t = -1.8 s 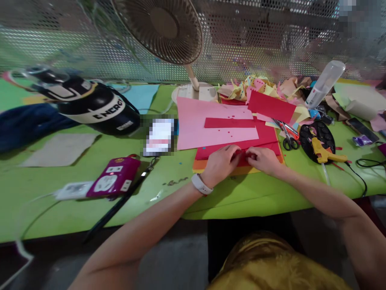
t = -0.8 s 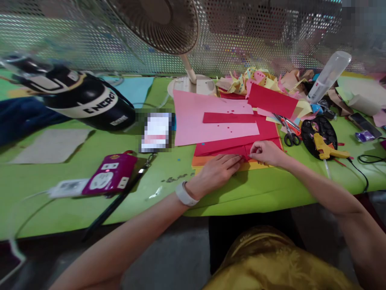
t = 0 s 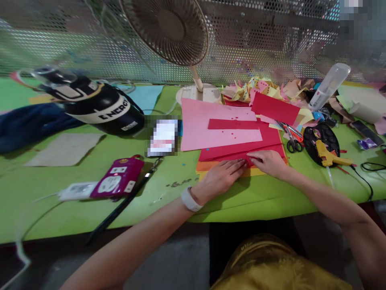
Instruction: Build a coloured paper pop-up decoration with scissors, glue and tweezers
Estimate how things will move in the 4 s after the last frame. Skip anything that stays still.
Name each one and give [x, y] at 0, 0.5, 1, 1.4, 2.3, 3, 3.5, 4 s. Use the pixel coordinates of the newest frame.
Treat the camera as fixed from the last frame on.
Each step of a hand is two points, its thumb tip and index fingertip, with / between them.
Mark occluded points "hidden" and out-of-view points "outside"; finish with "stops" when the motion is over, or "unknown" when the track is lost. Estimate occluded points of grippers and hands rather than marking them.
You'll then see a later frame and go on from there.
left hand: [236, 173]/[247, 167] [236, 173]/[247, 167] [237, 173]/[247, 166] [237, 173]/[247, 167] [219, 178]/[233, 173] [255, 168]/[243, 173] [244, 170]/[230, 177] [239, 163]/[238, 159]
right hand: [251, 159]/[246, 155] [251, 159]/[246, 153] [251, 159]/[250, 155] [250, 165]/[255, 164] stops

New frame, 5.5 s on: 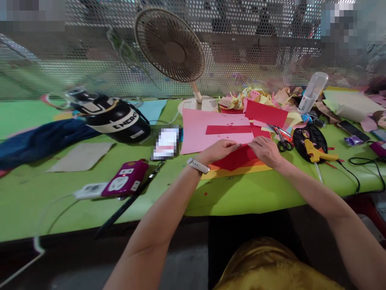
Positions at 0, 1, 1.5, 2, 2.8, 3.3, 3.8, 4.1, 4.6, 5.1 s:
folded red paper pop-up card: [242, 156] [245, 152] [243, 148] [243, 149] [250, 153] stops
right hand: [251, 145]/[248, 145] [249, 145]/[254, 140] [254, 146]/[246, 137] [249, 149]/[246, 147] [251, 142]/[253, 143] [251, 143]/[252, 144] [250, 144]/[251, 140] [250, 144]/[252, 134] stops

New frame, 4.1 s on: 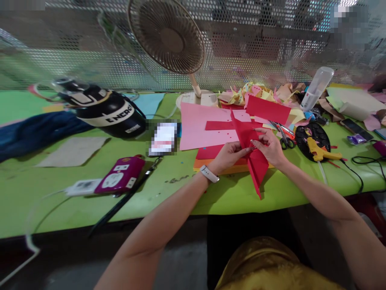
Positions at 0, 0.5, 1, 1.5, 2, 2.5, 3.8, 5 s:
left hand: [253, 149]/[253, 149] [253, 150]/[253, 150] [253, 151]/[253, 150] [254, 151]/[253, 151] [253, 150]/[253, 150] [254, 151]/[253, 151] [247, 148]/[244, 150] [248, 152]/[249, 150]

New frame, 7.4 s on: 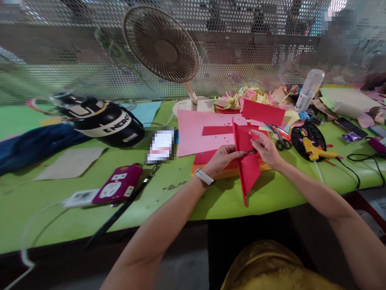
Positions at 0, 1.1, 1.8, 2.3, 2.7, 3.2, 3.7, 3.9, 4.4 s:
folded red paper pop-up card: [247, 158] [243, 151] [249, 155] [254, 160] stops
left hand: [246, 153]/[247, 150] [242, 146]/[239, 147] [243, 144]/[237, 139] [251, 172]/[252, 163] [249, 174]/[251, 166] [247, 175]/[251, 168] [248, 173]/[251, 162] [250, 173]/[252, 158] [252, 171]/[252, 158]
right hand: [249, 141]/[248, 131] [245, 148]/[247, 146] [254, 153]/[258, 152] [259, 157]/[258, 157] [258, 158]/[257, 159] [260, 163]/[257, 166] [261, 164]/[258, 168] [261, 164]/[259, 169] [262, 162]/[259, 163]

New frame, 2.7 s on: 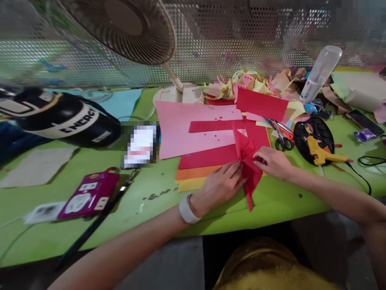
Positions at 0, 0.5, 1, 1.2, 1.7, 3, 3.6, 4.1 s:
left hand: [244, 180]/[246, 170] [242, 181]/[247, 173] [243, 179]/[247, 165] [244, 179]/[248, 161] [247, 176]/[248, 161] [244, 168]/[244, 158] [257, 164]/[238, 173] [252, 164]/[237, 171]
right hand: [255, 161]/[253, 160] [257, 168]/[254, 170] [258, 169]/[254, 172] [258, 169]/[256, 173] [260, 167]/[256, 167] [262, 173]/[257, 163] stops

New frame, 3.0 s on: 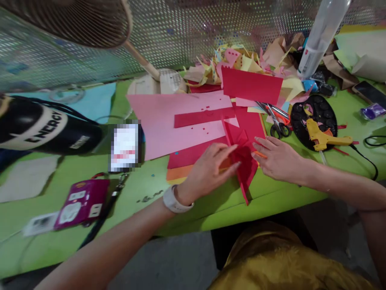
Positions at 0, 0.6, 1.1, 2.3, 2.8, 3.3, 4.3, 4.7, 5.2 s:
folded red paper pop-up card: [244, 158] [244, 158] [243, 156] [240, 155] [247, 146] [248, 151] [245, 139] [243, 140] [237, 136]
left hand: [238, 161]/[237, 149] [251, 155]/[232, 167] [247, 155]/[231, 164] [234, 155]/[229, 159] [239, 144]/[237, 147] [248, 151]/[245, 154] [244, 139]/[245, 144] [243, 140]/[244, 142] [234, 136]/[235, 141]
right hand: [258, 164]/[252, 154] [257, 164]/[251, 153] [257, 163]/[251, 152] [253, 150]/[246, 139] [254, 137]/[259, 107] [253, 142]/[252, 121] [251, 146]/[246, 120] [251, 147]/[247, 120] [261, 170]/[232, 163]

